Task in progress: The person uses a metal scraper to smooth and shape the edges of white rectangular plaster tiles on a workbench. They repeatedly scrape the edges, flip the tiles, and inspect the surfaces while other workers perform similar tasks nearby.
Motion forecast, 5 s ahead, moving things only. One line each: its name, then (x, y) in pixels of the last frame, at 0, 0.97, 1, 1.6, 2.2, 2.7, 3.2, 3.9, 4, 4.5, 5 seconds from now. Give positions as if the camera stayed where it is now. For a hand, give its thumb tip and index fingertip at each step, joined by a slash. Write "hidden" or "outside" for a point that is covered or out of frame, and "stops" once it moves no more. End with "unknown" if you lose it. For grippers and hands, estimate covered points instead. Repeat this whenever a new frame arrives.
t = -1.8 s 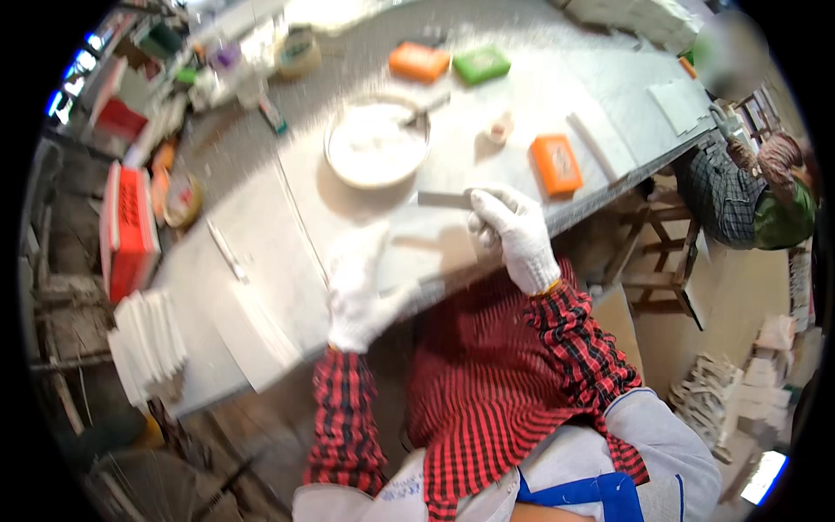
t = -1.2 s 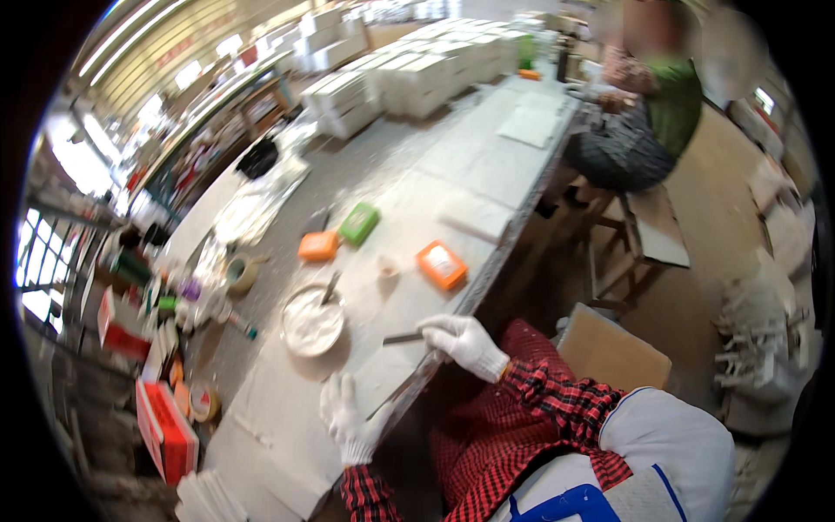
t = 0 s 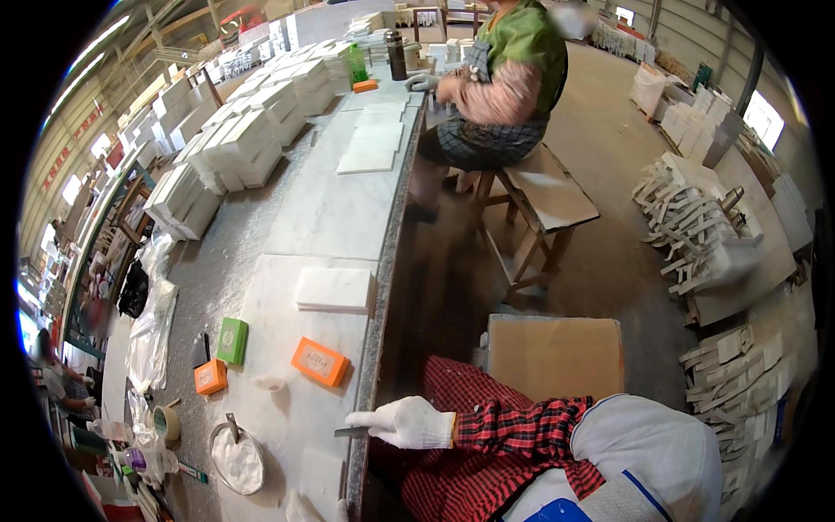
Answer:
flat metal scraper blade: (355, 432) hidden hidden (375, 496) (329, 507) outside (396, 482) (450, 418) (435, 440) (422, 457) (364, 467)
right hand: (374, 434)/(353, 422) outside outside (398, 500)/(375, 488) (367, 517)/(334, 511) outside/(322, 521) (422, 482)/(397, 471) (472, 430)/(457, 411) (459, 448)/(441, 430) (443, 463)/(423, 448) (389, 473)/(367, 457)

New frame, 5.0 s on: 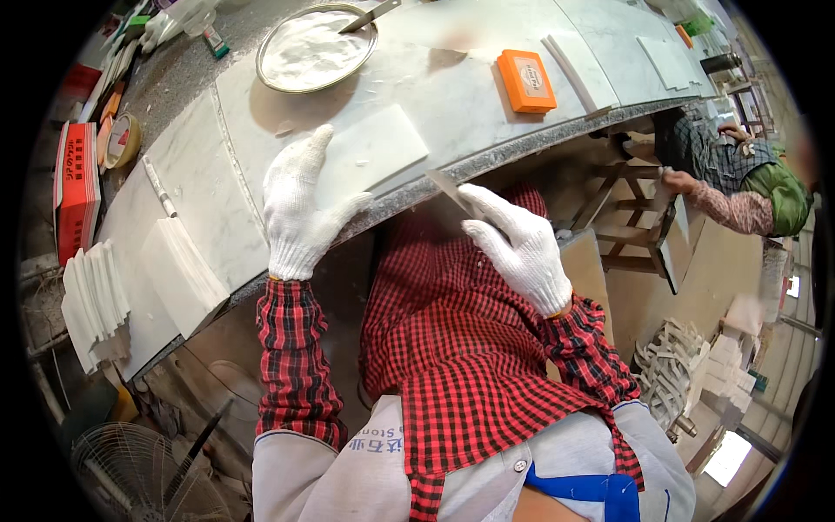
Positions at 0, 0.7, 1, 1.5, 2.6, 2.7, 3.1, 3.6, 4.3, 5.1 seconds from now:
flat metal scraper blade: (451, 193) (397, 181) (455, 134) hidden (420, 81) stops
small white glue bottle with red label: (466, 39) (466, 39) (466, 39) (466, 39) (355, 163) (350, 210) (356, 230) (357, 227) (361, 224) (350, 224)
left hand: (361, 196)/(326, 130) (371, 197)/(335, 132) (294, 156)/(255, 130) (427, 72)/(406, 20) (351, 174)/(341, 154) (343, 215)/(335, 200) (342, 231)/(347, 227) (340, 227)/(347, 226) (338, 225)/(347, 223) (335, 228)/(333, 219)
right hand: (468, 227)/(469, 190) (436, 201)/(426, 186) (469, 165)/(464, 136) (426, 114)/(428, 101) (432, 104)/(432, 83) (438, 102)/(438, 80) stops

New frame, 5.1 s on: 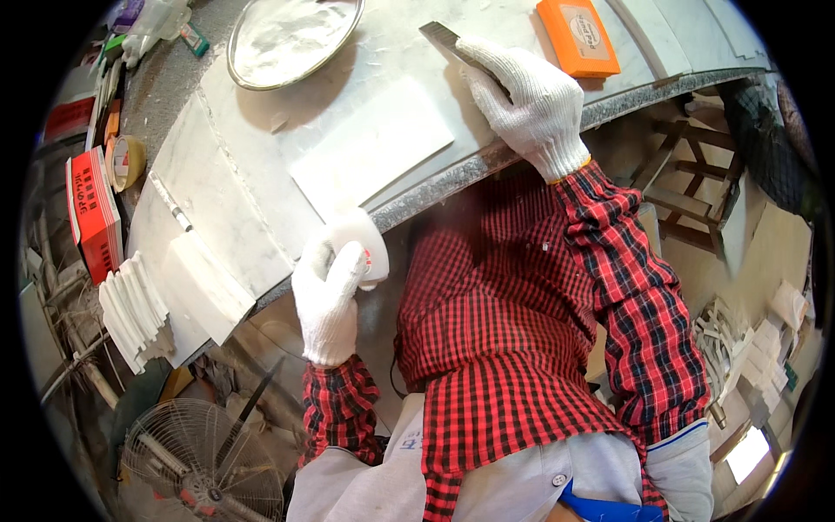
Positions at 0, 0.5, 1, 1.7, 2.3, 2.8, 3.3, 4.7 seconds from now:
flat metal scraper blade: (447, 40) (447, 41) (443, 47) (437, 68) (425, 64) (409, 59) (413, 54) (444, 36)
small white glue bottle with red label: (359, 245) (189, 153) (185, 156) stops
left hand: (349, 240)/(350, 220) (206, 148)/(195, 146) (202, 149)/(179, 161) (415, 163)/(334, 77) (428, 135)/(354, 51) (432, 114)/(362, 40) (380, 172)/(315, 90) (380, 232)/(350, 192)
right hand: (469, 70)/(465, 38) (466, 69)/(463, 43) (470, 68)/(465, 35) (484, 68)/(455, 49) (465, 68)/(444, 48) (441, 59)/(425, 41) (449, 66)/(428, 38) (475, 62)/(467, 29)

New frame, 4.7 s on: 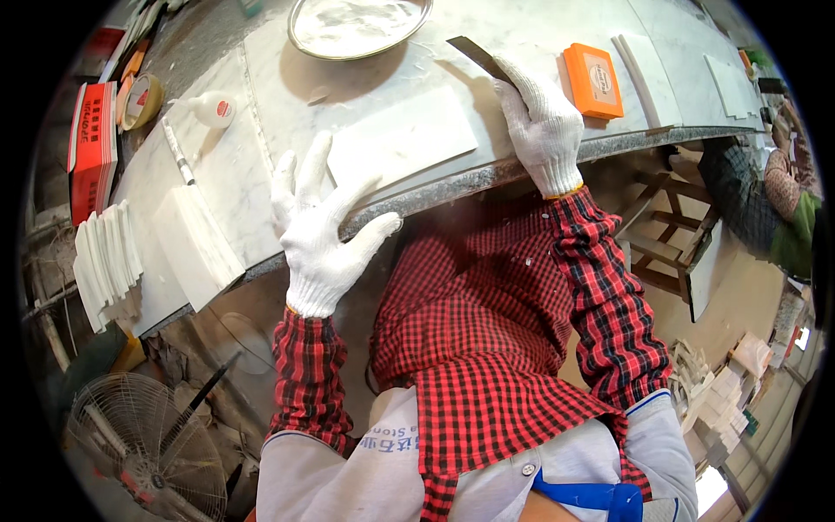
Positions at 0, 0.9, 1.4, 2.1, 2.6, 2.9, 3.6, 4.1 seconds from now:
white rectangular tile: (401, 140) (401, 140) (401, 140) (374, 39) (334, 13) (387, 132) (394, 156) (394, 156)
flat metal scraper blade: (480, 57) (485, 54) (487, 55) (490, 56) (491, 55) (492, 54) (424, 152) (398, 148)
left hand: (386, 221)/(368, 176) (412, 205)/(389, 133) (376, 197)/(346, 116) (332, 95)/(316, 81) (270, 54)/(284, 56) (358, 193)/(330, 168) (378, 193)/(355, 118) (391, 200)/(351, 122)
right hand: (501, 86)/(502, 56) (499, 82)/(505, 55) (499, 83)/(505, 54) (501, 87)/(506, 61) (501, 88)/(507, 61) (504, 85)/(509, 56) (456, 175)/(446, 144) (421, 179)/(415, 142)

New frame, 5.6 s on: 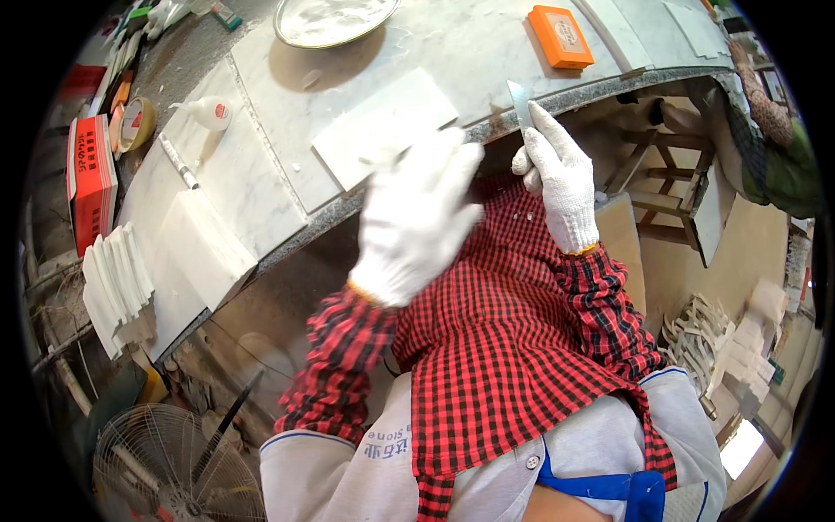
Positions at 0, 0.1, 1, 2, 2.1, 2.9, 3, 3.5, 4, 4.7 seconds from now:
flat metal scraper blade: (522, 108) (525, 102) (359, 11) (368, 14) (368, 14) (322, 122) (338, 149) (458, 123) (363, 210) (359, 199)
left hand: (464, 204)/(458, 134) (494, 184)/(477, 111) (369, 196)/(308, 135) (377, 194)/(307, 136) (374, 191)/(306, 131) (347, 118)/(351, 125) (370, 147)/(368, 160) (380, 237)/(383, 239) (399, 209)/(419, 196) (383, 217)/(387, 195)
right hand: (531, 131)/(525, 109) (534, 130)/(530, 106) outside/(366, 2) (441, 169)/(433, 134) (460, 79)/(463, 59) (389, 145)/(374, 92) (399, 185)/(389, 131) (474, 173)/(470, 151) (430, 226)/(403, 186) outside

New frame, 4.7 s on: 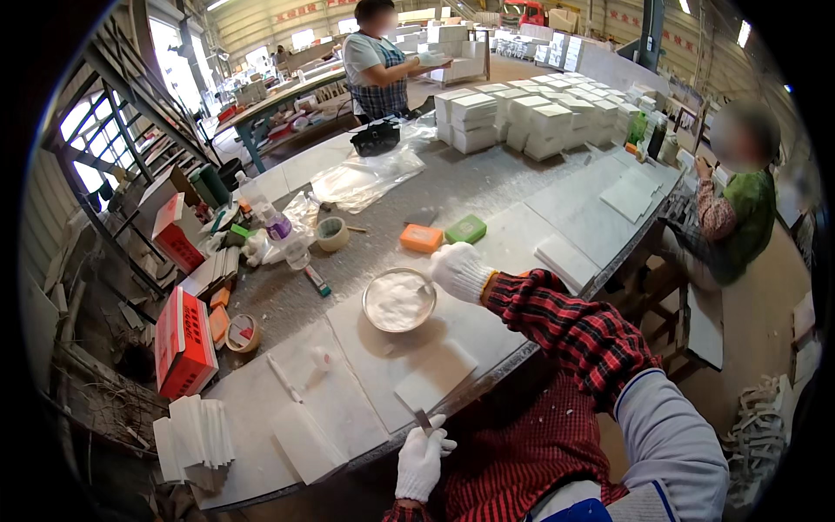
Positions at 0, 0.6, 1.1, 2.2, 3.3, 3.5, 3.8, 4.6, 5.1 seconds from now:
flat metal scraper blade: (424, 422) (502, 377) (530, 377) (521, 380) (520, 376) (519, 377) (517, 377) (522, 372) (467, 366)
flat metal scraper blade: (427, 283) (513, 359) (524, 364) (536, 378) (511, 384) (513, 381) (522, 368) (505, 393) (503, 373)
left hand: (439, 433)/(440, 421) (501, 394)/(498, 399) (527, 391)/(525, 395) (491, 393)/(501, 369) (491, 395)/(496, 373) (493, 394)/(496, 373) (495, 393)/(498, 373) (492, 393)/(496, 373) (467, 386)/(474, 389)
right hand: (445, 272)/(447, 272) (533, 367)/(524, 373) (539, 377)/(535, 377) (550, 390)/(543, 398) (528, 392)/(521, 397) (528, 392)/(522, 398) (529, 388)/(524, 393) (518, 396)/(512, 398) (522, 385)/(516, 395)

